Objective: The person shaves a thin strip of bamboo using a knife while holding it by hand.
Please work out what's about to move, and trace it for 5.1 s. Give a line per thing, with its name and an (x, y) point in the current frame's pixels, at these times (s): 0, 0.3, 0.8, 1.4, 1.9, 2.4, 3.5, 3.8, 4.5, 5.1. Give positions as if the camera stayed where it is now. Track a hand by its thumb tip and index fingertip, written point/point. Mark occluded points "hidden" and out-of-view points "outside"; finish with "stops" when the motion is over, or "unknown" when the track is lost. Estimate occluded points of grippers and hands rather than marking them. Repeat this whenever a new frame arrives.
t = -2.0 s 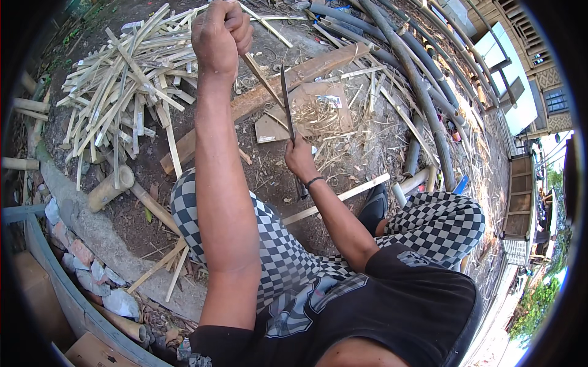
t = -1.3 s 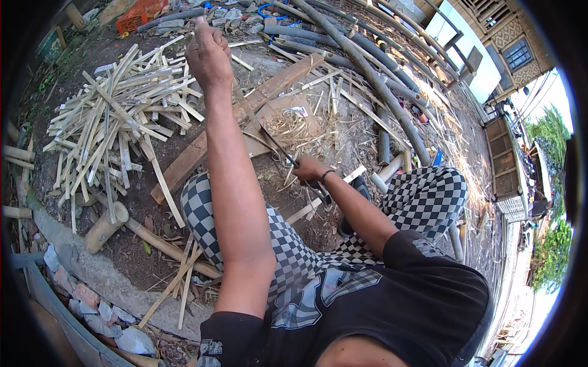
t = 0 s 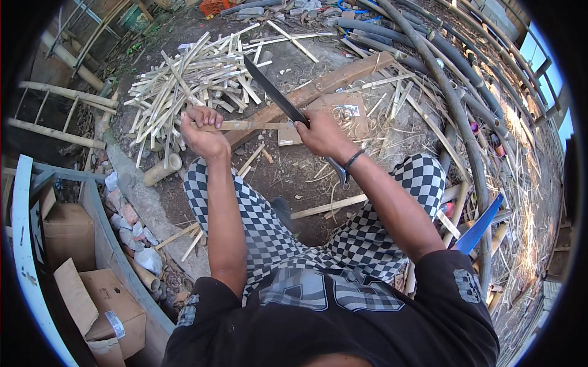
long dark-bladed knife: (288, 108) (272, 120) (266, 121) (259, 114) (275, 122) (273, 123) (294, 126) (271, 131) (313, 150) (263, 132)
left hand: (182, 111)/(199, 120) (183, 118)/(203, 128) (190, 117)/(211, 132) (185, 120)/(206, 135) (190, 116)/(208, 133) (189, 116)/(203, 134) (191, 112)/(202, 131) (184, 119)/(195, 137) (190, 114)/(201, 133) (184, 115)/(200, 132)
right hand: (297, 116)/(301, 117) (291, 133)/(298, 137) (285, 137)/(291, 141) (281, 135)/(287, 139) (294, 138)/(301, 141) (291, 139)/(296, 140) (300, 144)/(303, 145) (283, 148)/(287, 145) (316, 174)/(319, 173) (273, 156)/(279, 157)

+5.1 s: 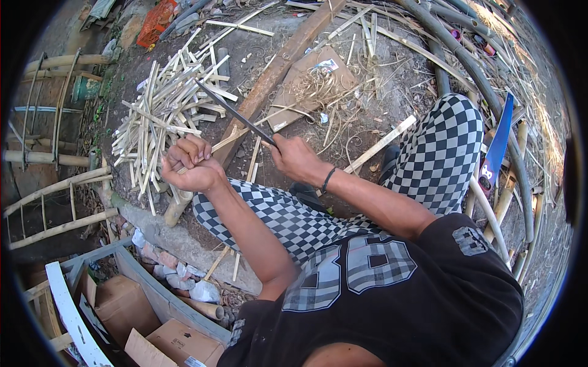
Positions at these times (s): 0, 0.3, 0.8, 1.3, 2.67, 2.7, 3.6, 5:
long dark-bladed knife: (252, 127) (239, 128) (240, 129) (281, 111) (300, 110) (298, 107) (267, 109) (241, 127)
thin bamboo strip: (237, 135) (235, 135) (233, 138) (240, 134) (225, 131) (226, 128) (222, 142) (218, 146)
left hand: (163, 155)/(187, 162) (161, 160)/(182, 164) (162, 171)/(183, 171) (163, 167)/(183, 169) (172, 135)/(193, 122) (175, 129)/(197, 117) (172, 139)/(198, 142) (160, 164)/(180, 164)
right hand: (272, 146)/(279, 144) (265, 147)/(271, 144) (271, 148)/(273, 145) (296, 131)/(297, 129) (303, 124)/(308, 130) (303, 121)/(309, 125) (278, 125)/(293, 133) (259, 140)/(267, 142)

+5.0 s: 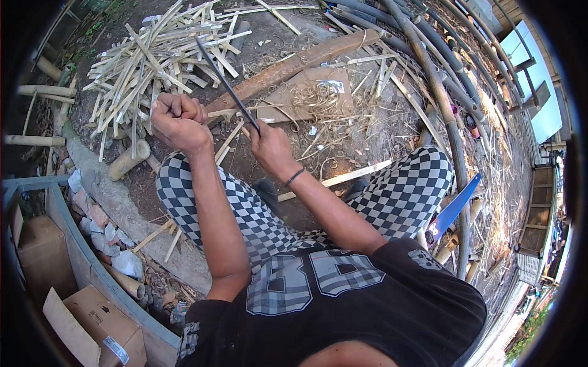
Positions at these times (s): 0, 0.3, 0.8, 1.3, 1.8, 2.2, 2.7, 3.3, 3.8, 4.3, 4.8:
long dark-bladed knife: (241, 105) (238, 104) (245, 103) (258, 108) (263, 111) (264, 103) (264, 108) (245, 114) (255, 111) (252, 107) (239, 108)
thin bamboo strip: (225, 112) (225, 111) (228, 111) (229, 110) (232, 109) (241, 107) (236, 110) (229, 113) (230, 110) stops
left hand: (153, 101)/(175, 111) (153, 97)/(175, 110) (153, 96)/(175, 108) (152, 96)/(173, 108) (157, 93)/(177, 106) (158, 98)/(183, 110) (149, 104)/(174, 117) (142, 107)/(168, 118) (140, 105)/(163, 118) (150, 96)/(175, 114) (148, 95)/(169, 112)
right hand: (253, 125)/(258, 130) (255, 126)/(261, 128) (258, 125)/(262, 130) (269, 131)/(273, 136) (274, 137)/(278, 141) (272, 127)/(274, 129) (271, 129)/(275, 132) (261, 137)/(263, 139) (264, 137)/(268, 136) (262, 133)/(265, 137) (257, 135)/(259, 134)

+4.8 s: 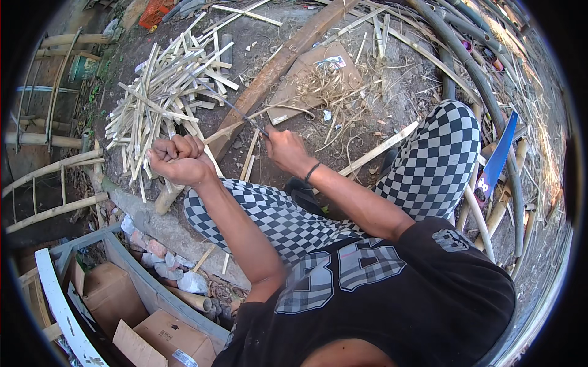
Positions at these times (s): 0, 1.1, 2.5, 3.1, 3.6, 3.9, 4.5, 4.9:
long dark-bladed knife: (246, 117) (318, 102) (327, 97) (252, 107) (260, 105) (238, 112) (282, 102) (294, 104)
thin bamboo strip: (228, 129) (243, 98) (252, 107) (238, 124) (242, 121) (235, 126) (241, 122) (243, 123)
left hand: (148, 148)/(173, 154) (143, 174)/(163, 167) (136, 167)/(166, 166) (153, 144)/(185, 152) (157, 144)/(188, 153) (152, 152)/(182, 162) (157, 143)/(181, 155) (157, 143)/(182, 155)
right hand: (272, 137)/(275, 135) (302, 98)/(302, 112) (319, 80)/(314, 91) (275, 124)/(283, 128) (277, 123)/(281, 122) (266, 133)/(271, 131) (295, 122)/(298, 120) (299, 117)/(303, 116)

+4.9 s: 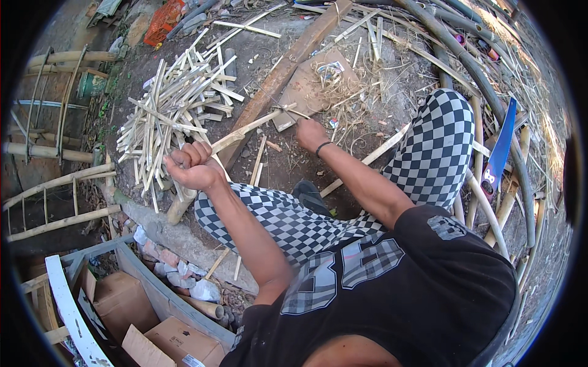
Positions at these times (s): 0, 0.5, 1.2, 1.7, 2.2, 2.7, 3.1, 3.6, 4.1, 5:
long dark-bladed knife: (290, 114) (282, 111) (306, 117) (278, 111) (296, 114) (303, 120) (267, 122) (274, 116) (259, 125) (299, 120)
left hand: (162, 156)/(186, 167) (164, 153)/(186, 166) (161, 151)/(184, 163) (174, 143)/(193, 161) (175, 146)/(193, 163) (166, 152)/(187, 164) (167, 154)/(188, 165) (165, 155)/(181, 167) (165, 157)/(179, 171) (161, 153)/(181, 164)
right hand: (296, 126)/(300, 125) (294, 126)/(299, 127) (318, 138)/(321, 137) (288, 126)/(291, 130) (307, 134)/(310, 133) (307, 136)/(312, 137) (280, 137)/(283, 134) (287, 132)/(290, 129) (284, 141)/(285, 138) (312, 136)/(312, 133)

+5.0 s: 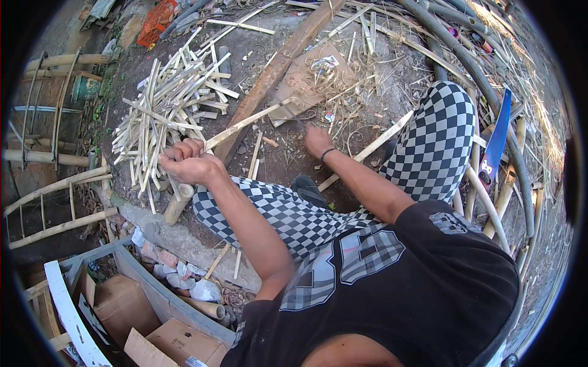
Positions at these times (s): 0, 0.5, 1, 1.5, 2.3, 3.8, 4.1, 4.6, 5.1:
long dark-bladed knife: (296, 116) (264, 113) (239, 127) (288, 116) (301, 119) (287, 111) (263, 115) (261, 112) (271, 112)
left hand: (159, 151)/(180, 161) (166, 144)/(188, 149) (163, 151)/(181, 157) (163, 143)/(180, 150) (160, 150)/(179, 157) (158, 156)/(184, 159) (153, 161)/(185, 154) (159, 157)/(191, 159) (165, 153)/(188, 159)
right hand: (309, 131)/(309, 129) (282, 132)/(288, 135) (268, 140)/(272, 139) (299, 131)/(300, 131) (307, 134)/(310, 135) (299, 129)/(304, 131) (279, 128)/(285, 132) (275, 130)/(283, 134) (286, 127)/(291, 127)

